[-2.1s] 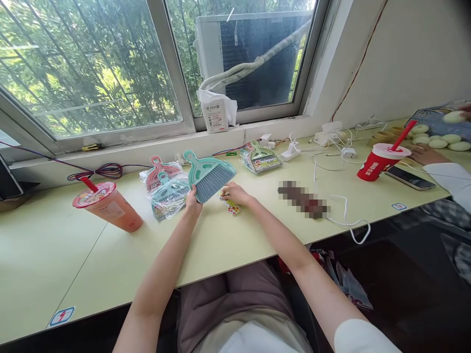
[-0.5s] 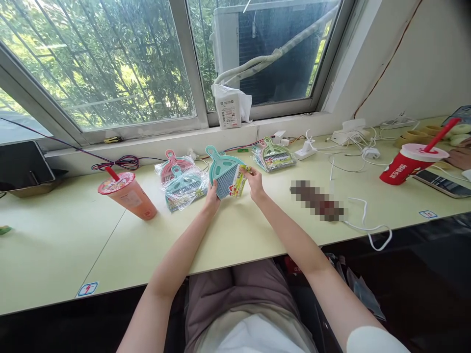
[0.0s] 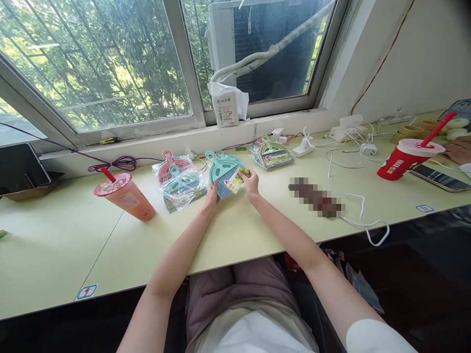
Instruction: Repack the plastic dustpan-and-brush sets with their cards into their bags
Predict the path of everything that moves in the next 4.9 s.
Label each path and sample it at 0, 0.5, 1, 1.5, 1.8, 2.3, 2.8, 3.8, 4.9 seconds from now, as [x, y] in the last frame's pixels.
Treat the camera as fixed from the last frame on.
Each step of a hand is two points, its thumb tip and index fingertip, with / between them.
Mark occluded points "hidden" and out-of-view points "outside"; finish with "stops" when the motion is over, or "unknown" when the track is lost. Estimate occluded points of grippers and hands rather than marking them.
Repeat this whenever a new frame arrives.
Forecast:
teal dustpan-and-brush set: [225, 172] [229, 173] [221, 169] [225, 168] [227, 169] [229, 171] [229, 173] [223, 185] [222, 185]
yellow printed card: [235, 180] [236, 182] [228, 174] [232, 173] [234, 173] [235, 175] [235, 176] [232, 184] [230, 183]
clear plastic bag: [183, 185] [183, 185] [183, 185] [183, 185] [173, 178] [177, 173] [188, 176] [180, 182] [202, 177]
left hand: [218, 177]/[218, 176] [231, 185]/[225, 178] [224, 182]/[213, 175] [217, 177]/[209, 172] [207, 180]/[201, 167] [186, 182]/[193, 180] [186, 182]/[193, 182] [193, 181]/[188, 177] [207, 180]/[205, 175]
right hand: [239, 169]/[243, 173] [246, 169]/[249, 174] [233, 175]/[238, 170] [232, 178]/[235, 176] [236, 177]/[238, 174] [236, 176]/[239, 174] [238, 179]/[239, 176] [235, 185]/[234, 182] [232, 185]/[233, 182]

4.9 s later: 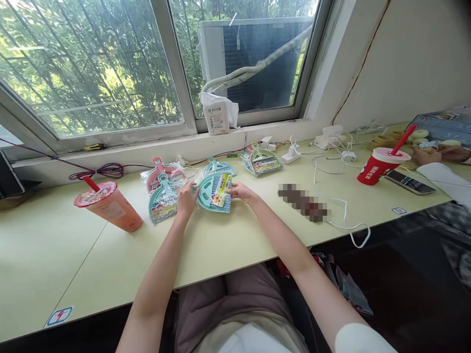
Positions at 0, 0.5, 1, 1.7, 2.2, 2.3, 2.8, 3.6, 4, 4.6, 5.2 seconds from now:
teal dustpan-and-brush set: [213, 192] [212, 192] [212, 179] [221, 171] [216, 179] [215, 180] [218, 172] [223, 175] [226, 175] [225, 175] [221, 176]
yellow printed card: [222, 190] [217, 192] [219, 182] [229, 177] [223, 182] [223, 182] [226, 180] [229, 184] stops
clear plastic bag: [193, 184] [198, 181] [195, 168] [217, 164] [210, 171] [210, 173] [215, 167] [221, 170] [224, 171] [224, 171] [221, 174]
left hand: [198, 188]/[196, 183] [205, 187]/[209, 185] [189, 180]/[179, 177] [208, 185]/[213, 183] [212, 188]/[203, 180] [212, 188]/[204, 180] [210, 185]/[202, 178] [226, 194]/[206, 178] [222, 190]/[222, 186] [220, 188]/[217, 185] [218, 187]/[213, 181]
right hand: [223, 193]/[224, 189] [220, 192]/[219, 188] [221, 186]/[223, 184] [228, 181]/[231, 179] [225, 185]/[227, 181] [224, 185]/[226, 182] [226, 182]/[229, 182] [234, 176]/[237, 174] [237, 175]/[240, 173] [236, 177]/[238, 174] [233, 176]/[236, 173]

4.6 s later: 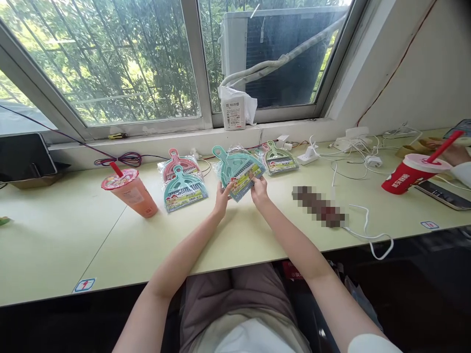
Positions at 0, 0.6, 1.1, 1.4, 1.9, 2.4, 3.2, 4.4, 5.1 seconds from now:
teal dustpan-and-brush set: [238, 171] [238, 171] [242, 171] [238, 166] [229, 174] [237, 174] [234, 178] hidden [227, 160]
yellow printed card: [245, 178] [243, 180] [246, 180] [239, 177] [227, 179] [234, 180] [235, 185] hidden [227, 169]
clear plastic bag: [238, 167] [239, 169] [244, 169] [239, 165] [230, 176] [238, 176] [235, 180] hidden [226, 159]
left hand: [234, 183]/[230, 180] [232, 182]/[227, 176] [236, 185]/[232, 183] [231, 182]/[227, 181] [214, 182]/[211, 179] [222, 187]/[223, 181] [225, 188]/[227, 185] [216, 187]/[219, 194] [227, 191]/[227, 196]

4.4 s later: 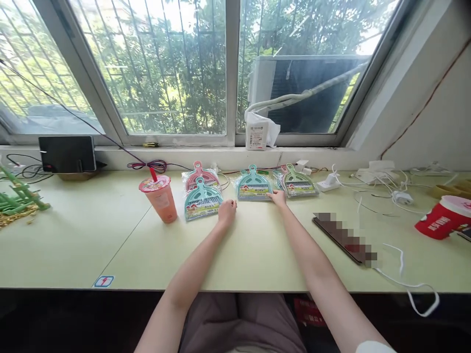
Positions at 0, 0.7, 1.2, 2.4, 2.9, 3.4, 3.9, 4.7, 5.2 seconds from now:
green dustpan: [297, 182] [297, 182] hidden [245, 180] [252, 183] [245, 192] [253, 197] [272, 187] [270, 187]
green brush with gray bristles: [298, 182] [298, 182] hidden [248, 182] [255, 186] [248, 194] [257, 198] [275, 187] [273, 188]
yellow printed card: [301, 188] [301, 188] hidden [253, 195] [260, 197] [262, 203] [271, 202] [283, 195] [282, 195]
clear plastic bag: [296, 184] [296, 184] hidden [247, 182] [252, 184] [234, 187] [220, 188] [210, 178] [207, 181]
left hand: [236, 201]/[238, 209] [246, 207]/[245, 212] [247, 206]/[245, 210] [240, 193]/[234, 188] [248, 198]/[245, 192] [222, 184]/[226, 182] [235, 190]/[230, 183] [190, 185]/[192, 183] [203, 184]/[219, 185]

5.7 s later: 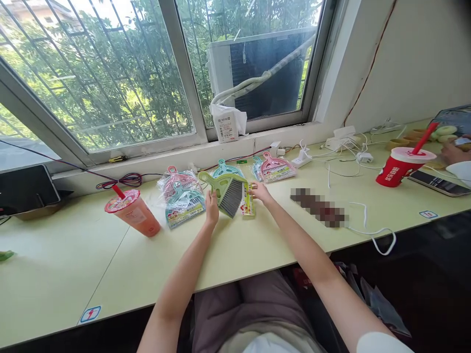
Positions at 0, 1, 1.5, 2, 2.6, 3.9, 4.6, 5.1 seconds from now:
green dustpan: [224, 191] [227, 192] [229, 195] [227, 197] [225, 198] [230, 207] [237, 205] [236, 205]
green brush with gray bristles: [230, 193] [233, 196] [235, 199] [245, 192] [247, 189] [253, 205] [239, 207] [237, 207]
yellow printed card: [248, 201] [294, 204] stops
left hand: [214, 190]/[215, 188] [229, 195]/[224, 189] [227, 194]/[226, 190] unknown
right hand: [246, 192]/[247, 185] [232, 190]/[232, 186] [232, 194]/[232, 189] [242, 185]/[241, 184] [246, 179]/[247, 179] [251, 191]/[251, 189] [238, 195]/[239, 186] [236, 193]/[236, 193]

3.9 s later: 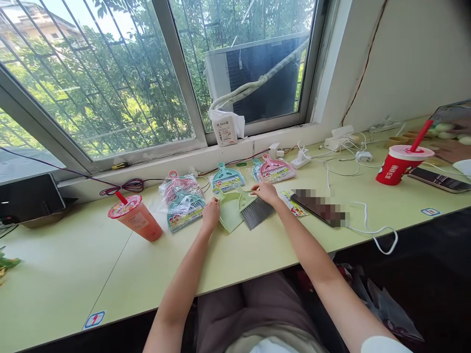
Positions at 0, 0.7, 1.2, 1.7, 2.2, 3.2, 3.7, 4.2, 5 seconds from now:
green dustpan: [231, 210] [238, 207] [236, 207] [236, 206] [232, 197] stops
green brush with gray bristles: [254, 207] [239, 209] [238, 209] [238, 208] [233, 201] stops
yellow printed card: [294, 205] [294, 205] [294, 205] [294, 205] [294, 205] [268, 205] [268, 205] [270, 208] [262, 212]
left hand: [217, 202]/[219, 202] [230, 200]/[229, 199] [229, 198]/[230, 199] [229, 197]/[229, 198] [226, 197]/[224, 194] stops
right hand: [251, 193]/[252, 191] [238, 197]/[240, 189] [236, 196]/[236, 195] [235, 194]/[236, 194] [260, 188]/[268, 181] [255, 201]/[253, 195] [257, 204]/[251, 196] [256, 201]/[255, 198] [257, 200]/[259, 197]

